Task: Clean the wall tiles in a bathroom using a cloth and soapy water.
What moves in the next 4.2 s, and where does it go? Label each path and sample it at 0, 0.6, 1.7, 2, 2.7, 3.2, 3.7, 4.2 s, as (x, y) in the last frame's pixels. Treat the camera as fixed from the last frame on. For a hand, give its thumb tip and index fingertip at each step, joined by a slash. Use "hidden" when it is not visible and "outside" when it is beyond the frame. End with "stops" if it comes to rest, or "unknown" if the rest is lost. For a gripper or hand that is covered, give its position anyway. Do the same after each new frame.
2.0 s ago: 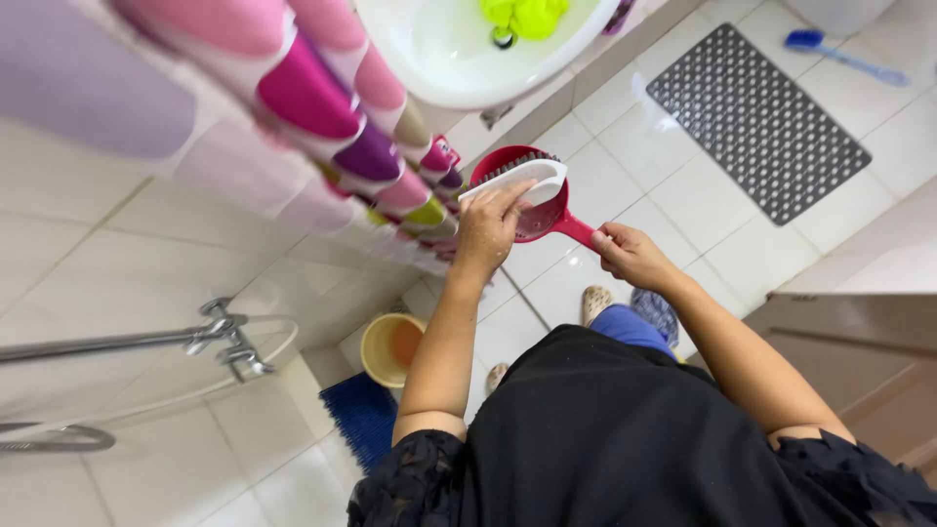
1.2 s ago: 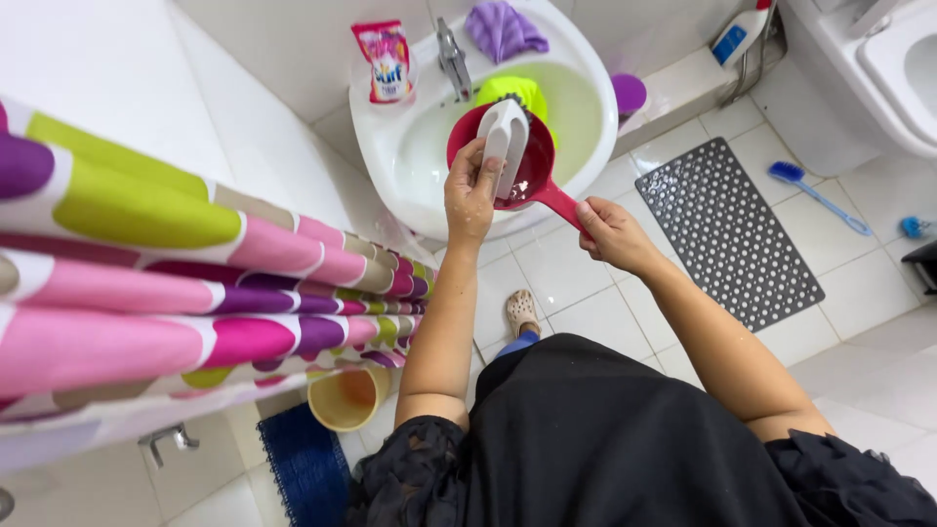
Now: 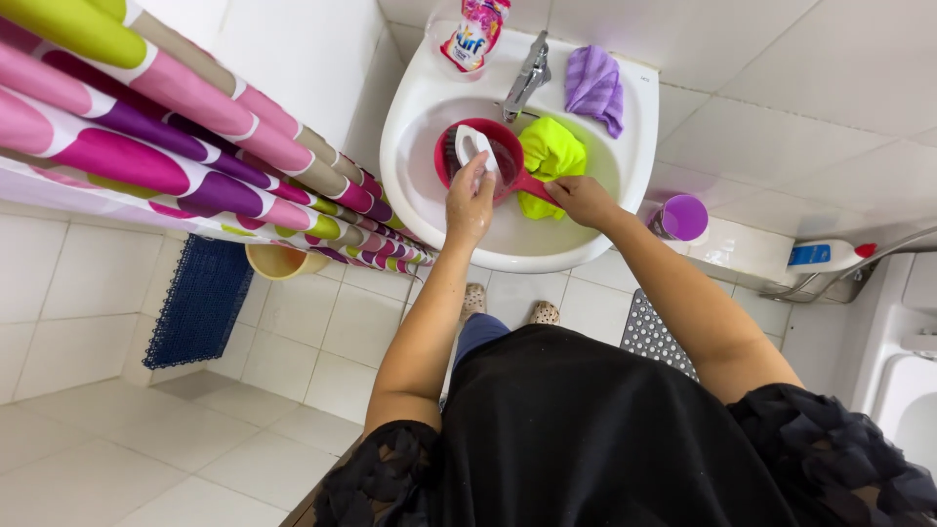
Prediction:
red plastic water dipper: (483, 162) (443, 130) (443, 130) (523, 152) (479, 162) (543, 110) (621, 48) (629, 18)
white scrub brush with dark bristles: (474, 155) (442, 120) (442, 120) (442, 120) (470, 156) (533, 98) (619, 37) (623, 14)
purple striped cloth: (594, 86) (561, 90) (559, 206) (560, 214) stops
left hand: (491, 176)/(484, 155) (536, 142)/(541, 129) (530, 205)/(543, 192) (532, 196)/(528, 179) (503, 208)/(510, 207) (550, 184)/(566, 176) (605, 115)/(620, 100) (592, 100)/(600, 78)
right hand: (547, 186)/(553, 195) (568, 119)/(574, 84) (572, 216)/(569, 197) (588, 189)/(587, 177) (547, 203)/(558, 184) (610, 190)/(626, 172) (667, 109)/(679, 96) (659, 84)/(668, 48)

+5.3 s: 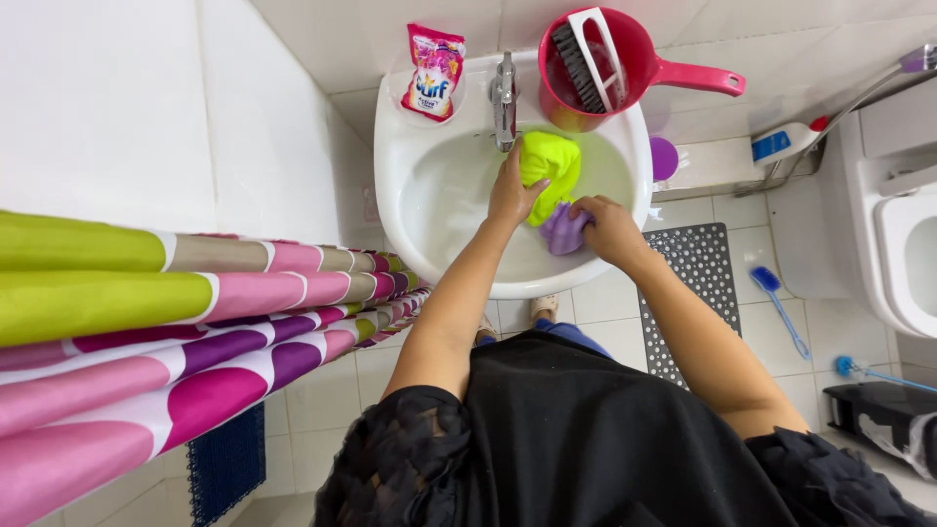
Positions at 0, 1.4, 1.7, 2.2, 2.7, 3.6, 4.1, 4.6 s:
purple striped cloth: (565, 228) (533, 213) (533, 213) (498, 168) (497, 164) (509, 208) (490, 209) (481, 211)
neon yellow cloth: (549, 170) (571, 182) stops
chrome faucet lever: (507, 72) (533, 65) (513, 77) stops
left hand: (548, 179)/(519, 135) (532, 170)/(519, 166) (539, 143)/(538, 159) (503, 167)/(496, 155) (510, 154)/(490, 164) (486, 175)/(474, 167) (451, 184)/(455, 184) (460, 179)/(468, 191)
right hand: (589, 226)/(573, 214) (537, 103)/(534, 100) (540, 180)/(540, 174) (506, 179)/(506, 171) (516, 151)/(496, 159) (498, 170)/(498, 173) (510, 193)/(512, 181) (518, 190)/(524, 181)

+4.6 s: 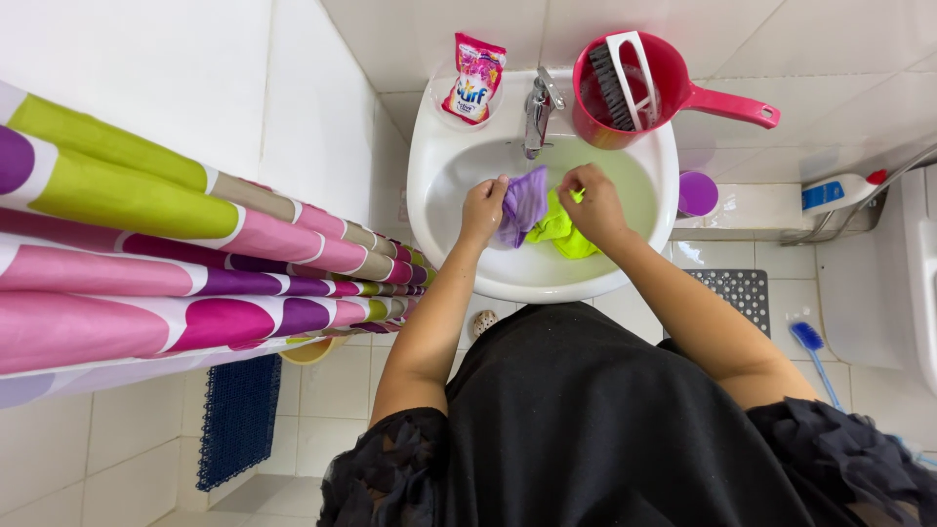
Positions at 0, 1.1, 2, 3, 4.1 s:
purple striped cloth: (523, 205) (522, 190) (537, 215) (559, 175) (526, 157)
neon yellow cloth: (567, 225) (567, 225) (567, 225) (567, 225) (558, 181)
left hand: (504, 176)/(510, 190) (442, 169)/(460, 164) (555, 214)/(527, 163) (558, 149)/(546, 163) (512, 129)/(506, 131)
right hand: (560, 192)/(567, 184) (599, 174)/(586, 176) (540, 190)/(538, 174) (564, 162)/(557, 171) (553, 194)/(546, 169)

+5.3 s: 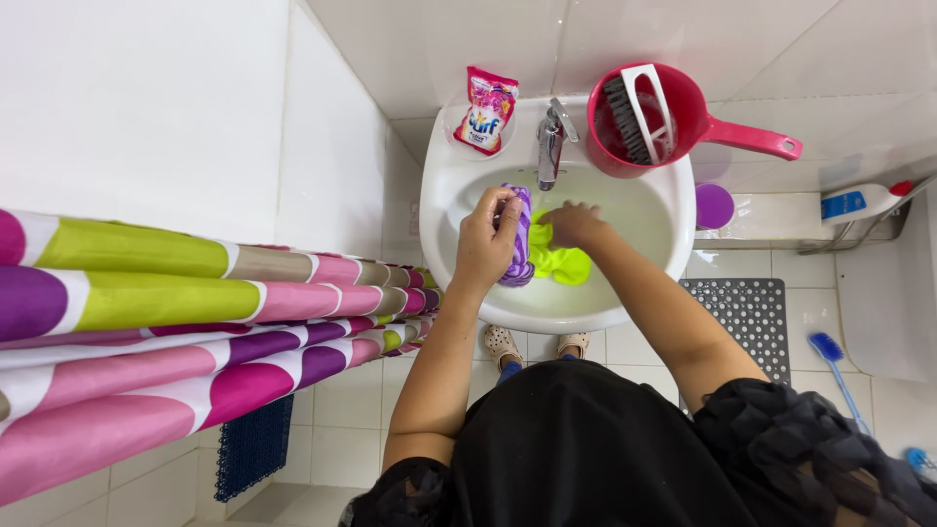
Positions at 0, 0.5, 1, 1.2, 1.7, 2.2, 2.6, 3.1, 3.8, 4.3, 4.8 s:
purple striped cloth: (515, 234) (532, 243) (543, 230) (550, 220) (538, 218) (559, 212) (537, 251) (531, 206) (539, 224) (555, 210) (528, 238)
neon yellow cloth: (558, 250) (528, 291) stops
left hand: (516, 200)/(513, 199) (496, 216)/(489, 206) (545, 249)/(531, 213) (539, 227)/(524, 208) (532, 204)/(527, 215) (542, 203)/(521, 185) (548, 181)/(547, 190) (537, 216)/(529, 224) (559, 221)/(553, 219) (531, 197)/(542, 190) (539, 146)/(523, 123)
right hand: (543, 255)/(538, 221) (555, 224)/(558, 229) (582, 204)/(571, 203) (584, 200)/(573, 201) (559, 195)/(547, 204) (572, 209)/(572, 204) (551, 239)/(537, 245) (539, 195)/(529, 195) (546, 206)/(531, 206) (546, 207)/(555, 192) (540, 179)/(525, 179)

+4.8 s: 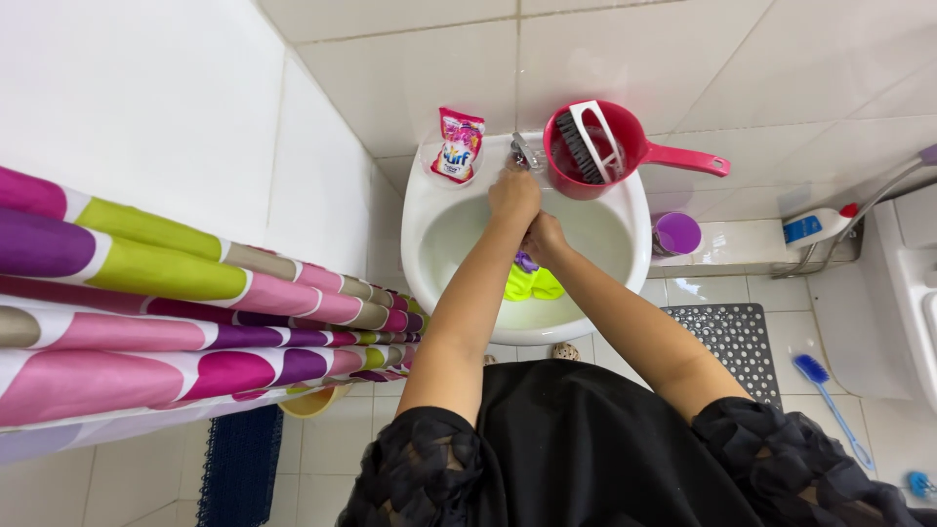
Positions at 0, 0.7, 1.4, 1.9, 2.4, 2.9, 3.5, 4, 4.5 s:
purple striped cloth: (526, 261) (538, 260) (522, 254) (544, 264) (520, 263) (509, 259) (507, 254) (516, 268) (509, 267)
chrome faucet lever: (524, 151) (524, 151) (524, 151) (524, 151) (524, 151) (524, 151) (508, 177) (527, 166) (527, 166)
left hand: (524, 175)/(508, 158) (502, 217)/(515, 216) (492, 158)/(488, 144) (531, 219)/(537, 231) (512, 265)/(500, 226) (491, 251)/(489, 240) (501, 244)/(501, 225) (510, 276)/(518, 241) (507, 245)/(499, 235)
right hand: (530, 205)/(517, 207) (530, 219)/(518, 216) (510, 224)/(511, 220) (549, 254)/(548, 245) (518, 244)/(514, 235) (540, 241)/(528, 239) (497, 206)/(496, 191) (527, 243)/(509, 250) (521, 251)/(506, 262)

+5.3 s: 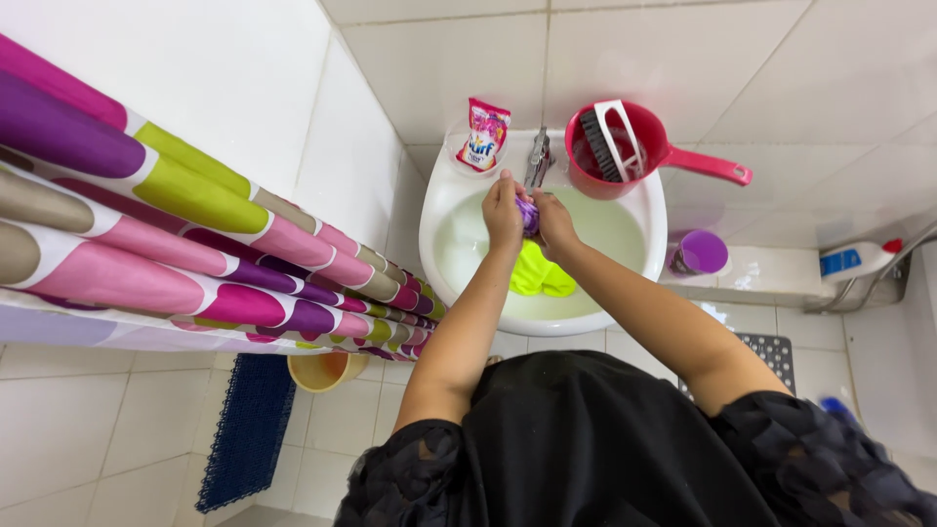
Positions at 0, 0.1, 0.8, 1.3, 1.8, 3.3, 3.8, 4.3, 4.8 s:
purple striped cloth: (526, 215) (522, 216) (526, 213) (531, 254) (619, 244) (587, 200) (576, 172) (561, 178) (592, 103)
left hand: (505, 173)/(520, 191) (501, 178)/(514, 186) (512, 203)/(509, 195) (532, 232)/(518, 213) (579, 193)/(576, 185) (555, 162)/(551, 166) (547, 110)/(528, 67) (541, 163)/(548, 118) (562, 60)/(546, 57)
right hand: (538, 190)/(530, 198) (532, 200)/(523, 207) (536, 212)/(546, 183) (588, 233)/(601, 215) (683, 236)/(684, 210) (628, 145)/(636, 132) (633, 93)/(609, 101) (607, 126)/(591, 123) (650, 54)/(635, 40)

